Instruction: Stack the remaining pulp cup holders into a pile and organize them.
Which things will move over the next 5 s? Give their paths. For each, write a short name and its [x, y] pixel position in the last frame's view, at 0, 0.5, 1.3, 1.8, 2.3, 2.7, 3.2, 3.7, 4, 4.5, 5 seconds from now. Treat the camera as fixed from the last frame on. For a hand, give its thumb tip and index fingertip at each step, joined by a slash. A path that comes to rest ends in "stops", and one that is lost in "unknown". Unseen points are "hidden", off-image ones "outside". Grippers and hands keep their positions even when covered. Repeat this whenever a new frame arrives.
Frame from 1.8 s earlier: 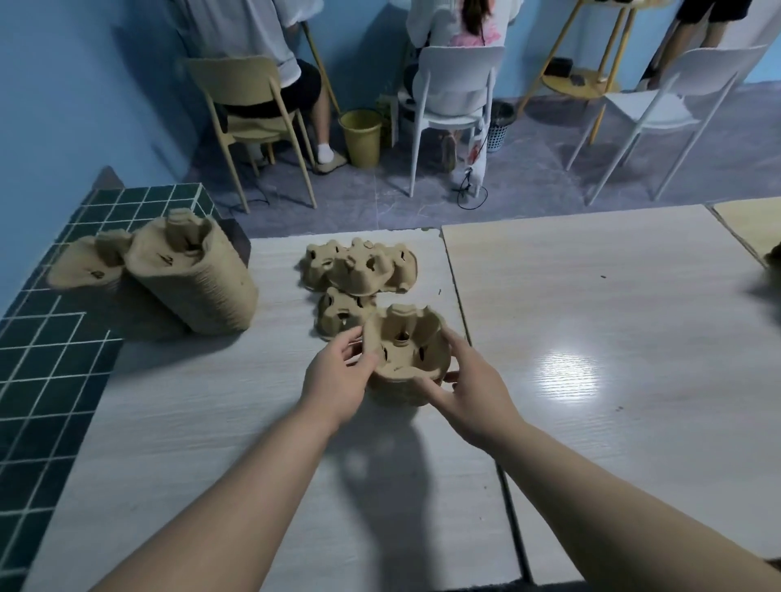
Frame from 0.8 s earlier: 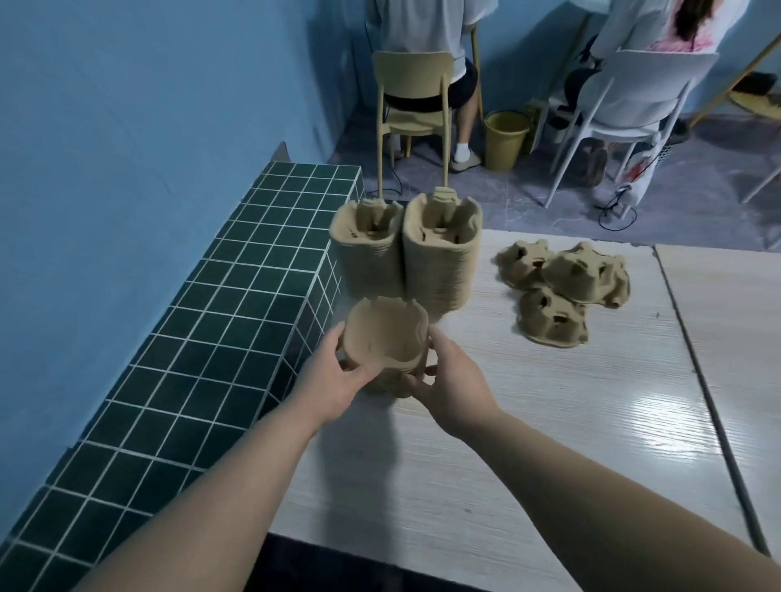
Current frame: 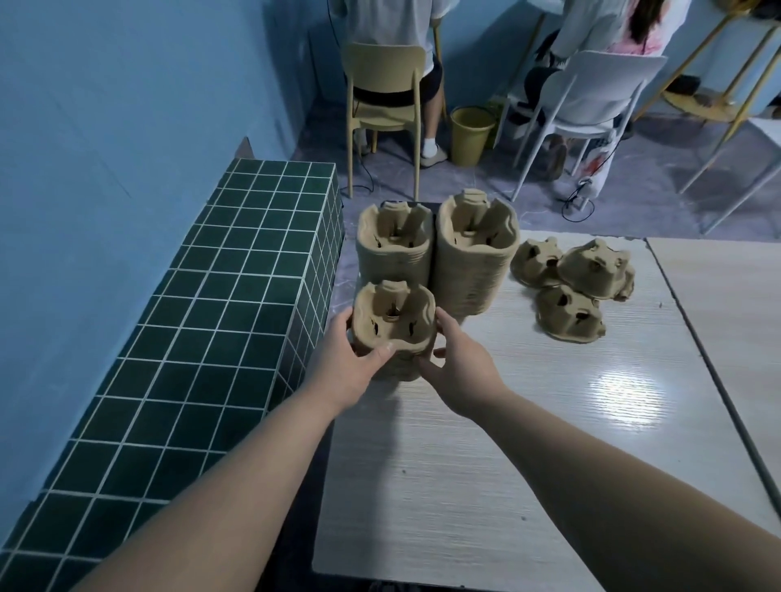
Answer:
short stack of pulp cup holders: [394, 326] [410, 320] [390, 328] stops
brown pulp cup holder: [596, 267] [596, 267] [592, 269] [580, 289] [610, 383] [628, 404] [710, 422] [714, 482] [723, 473] [743, 463] [747, 455]
brown pulp cup holder: [536, 261] [536, 261] [545, 258] [532, 273] [538, 357] [524, 398] [526, 395] [603, 389] [663, 443] [640, 431] [673, 455]
brown pulp cup holder: [625, 282] [625, 282] [620, 267] [609, 295] [629, 359] [640, 382] stops
left hand: [395, 345]/[361, 304] [444, 343]/[424, 279] [599, 278]/[566, 229] [590, 304]/[561, 254] [605, 397]/[567, 341] [572, 424]/[546, 388] [569, 404]/[538, 372] [649, 398]/[616, 378] [713, 455]/[684, 431] [679, 443]/[664, 429] [730, 458]/[692, 448]
right hand: [414, 357]/[429, 304] [472, 358]/[494, 304] [634, 253]/[637, 236] [630, 257]/[602, 263] [665, 360]/[649, 352] [649, 408]/[655, 372] [727, 457]/[754, 397] [774, 454]/[755, 453] [774, 469]/[772, 462] outside outside

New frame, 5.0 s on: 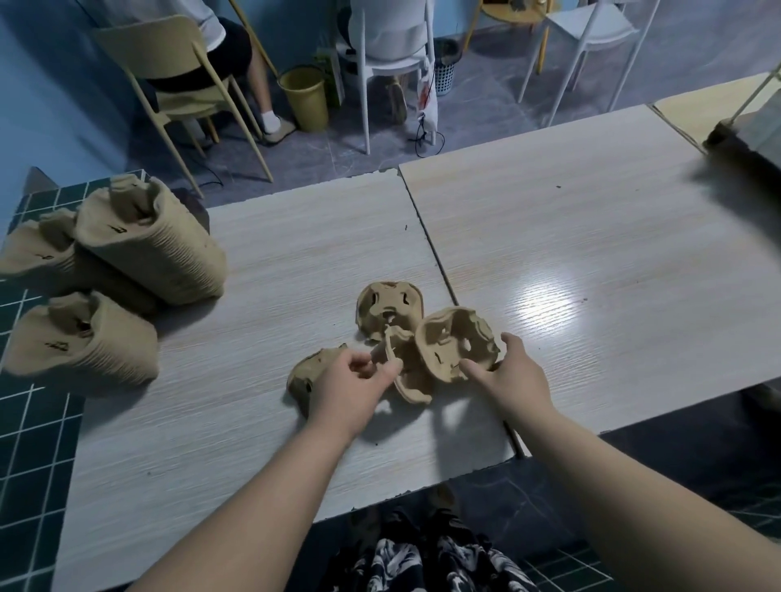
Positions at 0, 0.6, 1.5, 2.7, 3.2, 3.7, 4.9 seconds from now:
brown pulp cup holder: [456, 343] [455, 336] [450, 302] [443, 343] [439, 341] [440, 348] [449, 348]
brown pulp cup holder: [389, 308] [389, 308] [389, 308] [395, 309] [372, 272] [369, 300] [389, 288]
left hand: [394, 358]/[376, 358] [369, 372]/[366, 364] [370, 377]/[364, 357] [390, 315]/[381, 273] [374, 291]/[354, 273] [346, 311]/[350, 318] [354, 283]/[337, 263]
right hand: [459, 360]/[500, 330] [472, 359]/[498, 329] [474, 308]/[482, 287] [464, 338]/[470, 320] [459, 333]/[462, 319] [461, 340]/[467, 327] [473, 339]/[482, 327]

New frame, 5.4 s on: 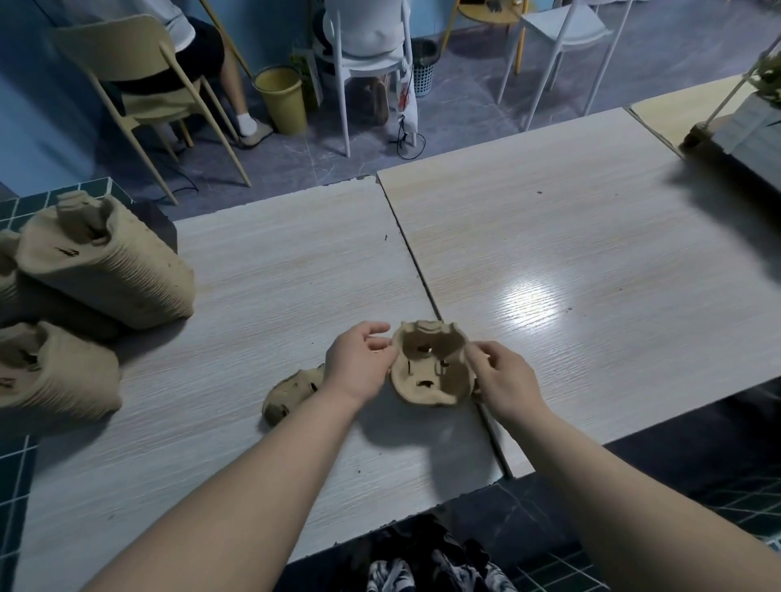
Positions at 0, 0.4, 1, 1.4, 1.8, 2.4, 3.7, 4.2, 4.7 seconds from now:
brown pulp cup holder: [431, 363] [410, 370] [383, 380] [397, 382] [394, 384] hidden hidden hidden hidden
brown pulp cup holder: [292, 397] [318, 417] [241, 387] [290, 410] [274, 399] [338, 387] outside outside outside
left hand: [395, 348]/[389, 328] [345, 380]/[328, 348] [275, 366]/[276, 371] [314, 380]/[322, 385] [284, 344]/[308, 381] [326, 365]/[328, 378] outside outside outside
right hand: [464, 335]/[460, 355] [434, 355]/[440, 351] [406, 370]/[411, 359] [395, 378]/[403, 359] [394, 373]/[403, 361] [401, 371]/[409, 361] [26, 293]/[41, 259] outside outside

